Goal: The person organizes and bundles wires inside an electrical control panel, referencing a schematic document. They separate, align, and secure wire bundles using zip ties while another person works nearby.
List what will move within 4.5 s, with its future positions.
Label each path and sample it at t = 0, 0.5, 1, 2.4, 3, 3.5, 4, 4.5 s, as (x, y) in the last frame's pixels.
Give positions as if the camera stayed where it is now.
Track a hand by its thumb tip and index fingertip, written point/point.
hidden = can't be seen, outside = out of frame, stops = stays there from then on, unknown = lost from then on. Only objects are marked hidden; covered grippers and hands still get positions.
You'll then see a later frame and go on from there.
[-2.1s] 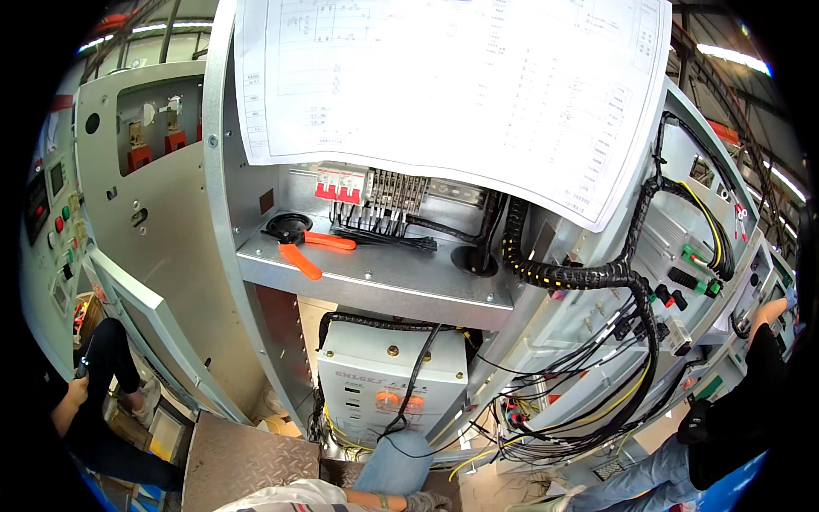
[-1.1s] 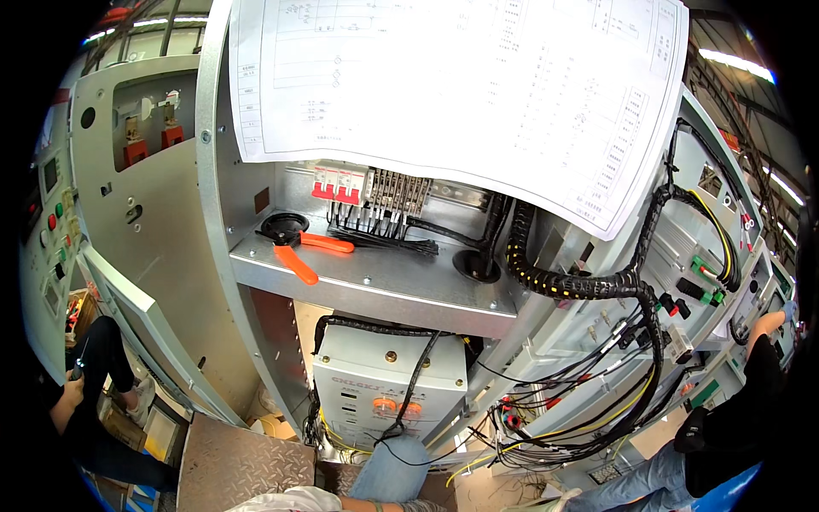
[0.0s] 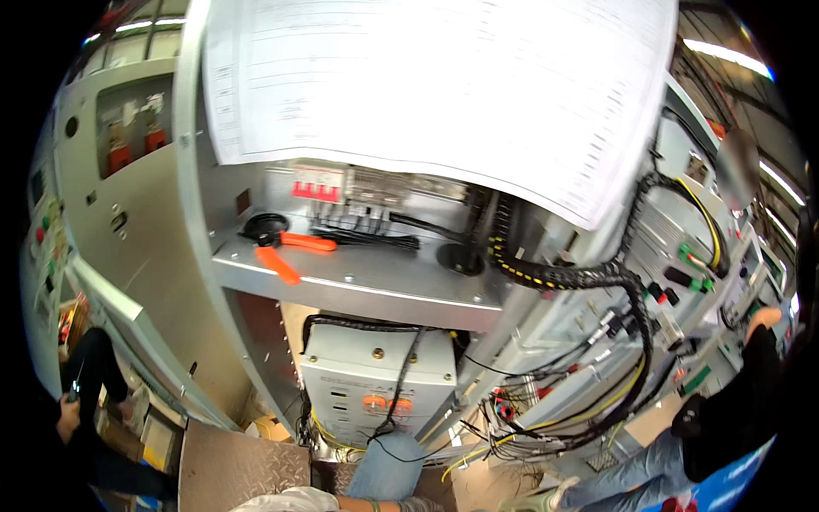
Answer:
bundle of black wires with one yellow wire: (631, 394) (631, 394) (631, 394) (639, 424) (650, 406) (653, 394) (640, 410) (637, 419)
left hand: outside outside (486, 501)/(492, 489) (645, 333)/(645, 321) (638, 343)/(634, 332) (642, 349)/(637, 331) (644, 349)/(639, 333) (643, 412)/(672, 377)
right hand: outside/(440, 510) outside (505, 499)/(503, 498) (640, 388)/(631, 386) (638, 389)/(649, 372) (641, 389)/(635, 387) (601, 439)/(600, 437) (605, 443)/(602, 434)

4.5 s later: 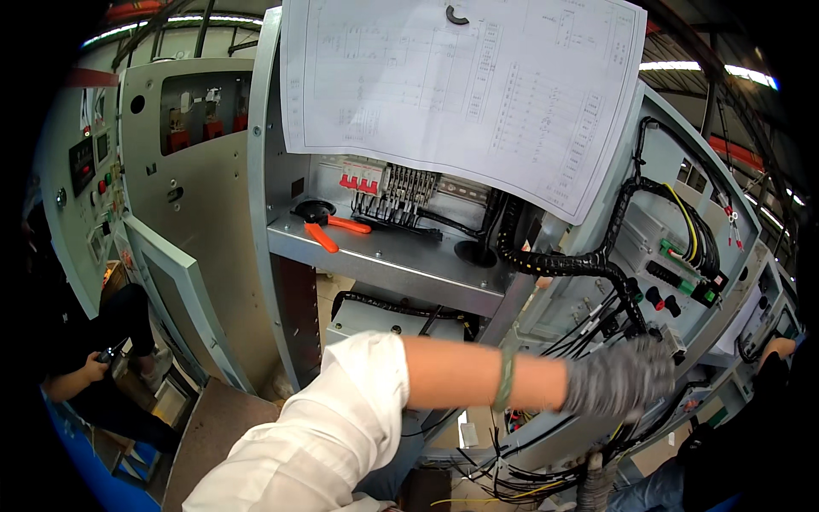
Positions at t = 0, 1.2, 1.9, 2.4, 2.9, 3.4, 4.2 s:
bundle of black wires with one yellow wire: (630, 425) (637, 422) (598, 456) (591, 459) (591, 444) (578, 434) (579, 430)
left hand: (635, 416)/(668, 385) (532, 501)/(549, 481) (497, 503)/(493, 499) (499, 495)/(492, 501) (508, 487)/(497, 498) (505, 486)/(499, 498) (523, 464)/(533, 445)
right hand: (599, 453)/(600, 446) (604, 460)/(601, 457) (598, 456)/(585, 454) (596, 455)/(584, 450) (589, 456)/(587, 444) outside/(520, 501) outside/(517, 505)

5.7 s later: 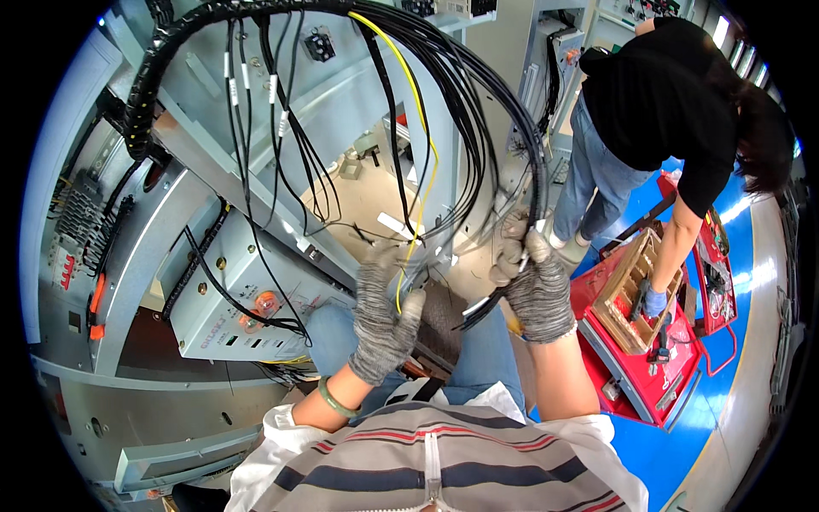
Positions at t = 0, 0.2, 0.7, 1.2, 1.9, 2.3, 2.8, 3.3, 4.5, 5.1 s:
bundle of black wires with one yellow wire: (493, 141) (486, 163) (485, 183) (481, 177) (482, 189) (474, 187) (484, 190) (489, 181) (486, 183) (487, 187)
left hand: (427, 292)/(402, 253) (458, 320)/(460, 294) (449, 354)/(471, 333) (451, 356)/(455, 349) (440, 343)/(444, 362) (437, 342)/(453, 356) (444, 344)/(453, 350) (455, 352)/(451, 351) (466, 321)/(475, 308) (469, 316)/(469, 311)
right hand: (535, 235)/(511, 234) (512, 263)/(480, 259) (506, 263)/(474, 265) (503, 266)/(474, 263) (497, 260)/(469, 261) (494, 259)/(467, 261) (479, 307)/(470, 298) (486, 302)/(473, 306) (482, 311)/(480, 302) (487, 282)/(489, 272)

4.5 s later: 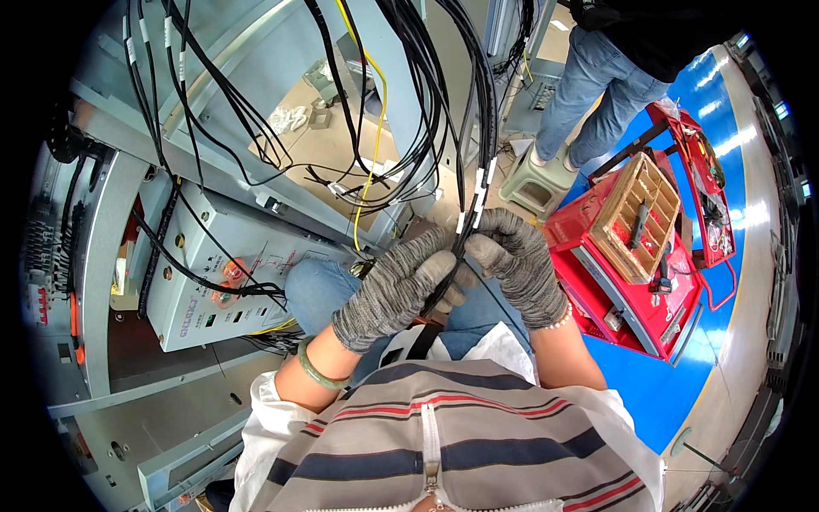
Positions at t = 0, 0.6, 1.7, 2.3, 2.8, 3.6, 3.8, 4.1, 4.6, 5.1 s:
bundle of black wires with one yellow wire: (458, 92) (458, 94) (447, 88) (445, 85) (442, 87) (448, 96) (447, 94) (447, 91) (446, 85) (449, 80)
left hand: (452, 257)/(462, 241) (455, 251)/(455, 245) (414, 236)/(422, 231) (411, 248)/(412, 229) (406, 238)/(418, 230) (417, 245)/(428, 231) (421, 244)/(424, 231) (408, 236)/(418, 228) (422, 258)/(414, 227) (416, 255)/(403, 219)
right hand: (471, 244)/(467, 233) (473, 207)/(473, 195) (483, 191)/(454, 206) (488, 193)/(456, 200) (449, 226)/(439, 231) (447, 232)/(436, 233) (445, 235)/(433, 232) (441, 240)/(431, 234) (456, 232)/(458, 225) (432, 214)/(441, 221)

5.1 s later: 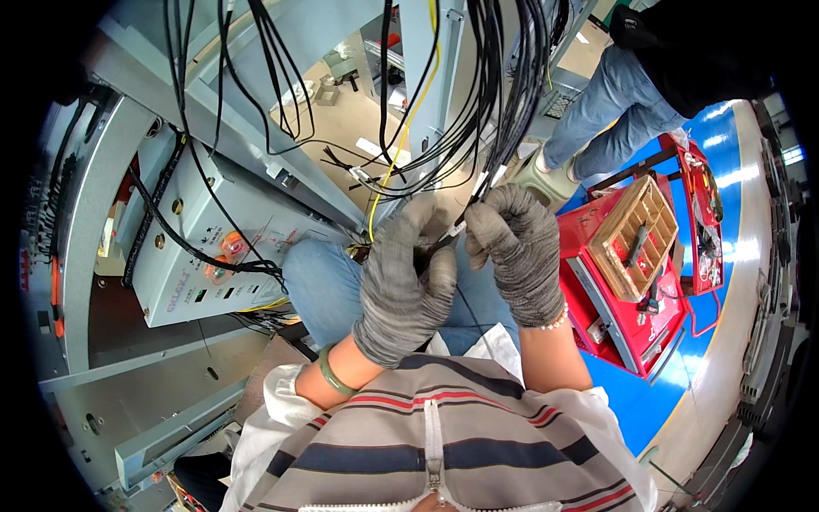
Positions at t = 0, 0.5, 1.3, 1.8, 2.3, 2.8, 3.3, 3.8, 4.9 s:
bundle of black wires with one yellow wire: (509, 79) (514, 55) (514, 60) (503, 44) (516, 12) (508, 7) (510, 68) (514, 82) (509, 81)
left hand: (445, 251)/(439, 213) (451, 254)/(446, 229) (448, 258)/(444, 228) (440, 249)/(442, 242) (463, 232)/(467, 226) (457, 232)/(459, 224) (439, 242)/(442, 237) (443, 246)/(445, 235) (441, 248)/(438, 233)
right hand: (472, 212)/(476, 220) (489, 209)/(492, 218) (518, 187)/(517, 166) (491, 201)/(484, 183) (501, 185)/(502, 161) (511, 187)/(517, 144) (513, 194)/(493, 172) (506, 197)/(498, 174) (499, 199)/(488, 189)

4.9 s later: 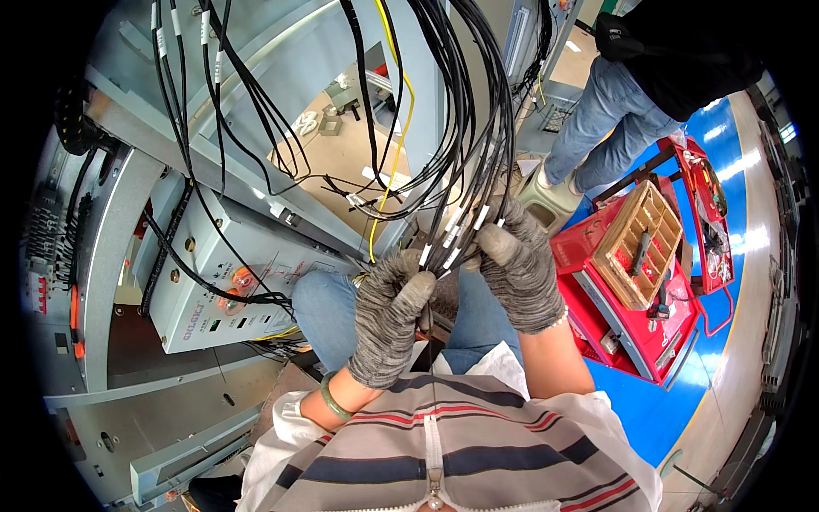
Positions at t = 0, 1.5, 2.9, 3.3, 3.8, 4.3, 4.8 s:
bundle of black wires with one yellow wire: (480, 113) (477, 101) (471, 102) (469, 102) (462, 95) (423, 73) (427, 74)
single black wire with white label: hidden (507, 156) (501, 154) (503, 159) (573, 97) (545, 110) (505, 113)
left hand: (428, 278)/(426, 264) (427, 273)/(430, 265) (438, 266)/(436, 251) (441, 271)/(439, 261) (443, 269)/(437, 255) (397, 156)/(374, 113) (420, 33)/(394, 27)
right hand: (477, 229)/(469, 219) (482, 228)/(481, 212) (463, 252)/(458, 229) (479, 241)/(465, 231) (596, 252)/(557, 238) (574, 229)/(546, 226) (564, 243)/(540, 224)

